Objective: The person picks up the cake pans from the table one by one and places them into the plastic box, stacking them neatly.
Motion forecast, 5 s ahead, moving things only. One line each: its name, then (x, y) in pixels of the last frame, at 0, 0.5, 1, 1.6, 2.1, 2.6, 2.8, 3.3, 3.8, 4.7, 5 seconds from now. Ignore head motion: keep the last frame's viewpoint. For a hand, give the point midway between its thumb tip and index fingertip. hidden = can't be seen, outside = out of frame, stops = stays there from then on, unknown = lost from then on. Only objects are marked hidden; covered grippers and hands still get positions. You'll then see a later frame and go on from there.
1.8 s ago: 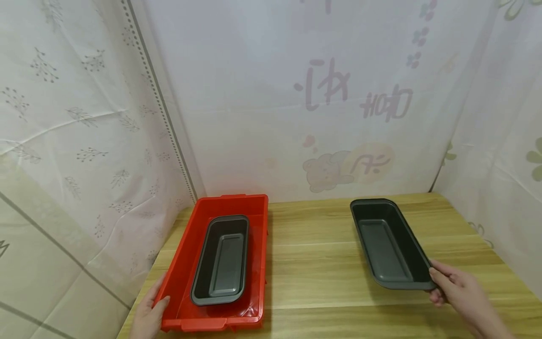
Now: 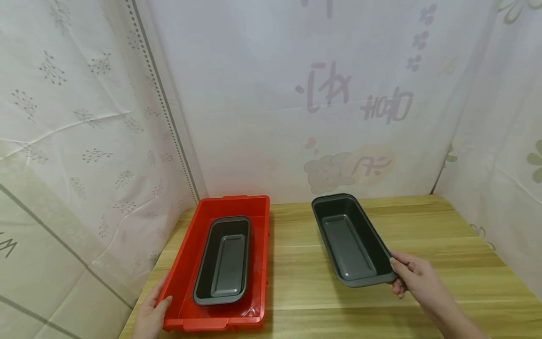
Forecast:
dark gray loaf pan: (351, 240) (340, 239) (327, 239) (311, 240) (299, 239) (289, 240) (285, 241) (272, 242) (260, 243) (234, 252) (230, 253)
right hand: (382, 257) (370, 255) (355, 252) (337, 250) (325, 249) (313, 248) (308, 249) (294, 250) (281, 249) (251, 257) (247, 258)

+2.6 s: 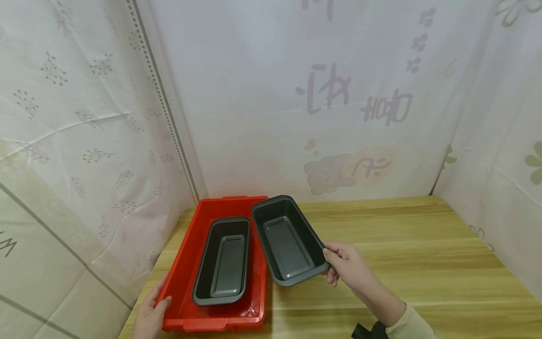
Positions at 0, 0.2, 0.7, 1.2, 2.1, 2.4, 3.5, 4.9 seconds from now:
dark gray loaf pan: (289, 240) (285, 241) (271, 242) (260, 243) (234, 252) (230, 253) (225, 252) (224, 256)
right hand: (313, 249) (308, 249) (294, 250) (281, 249) (251, 257) (247, 258) (236, 260) (238, 274)

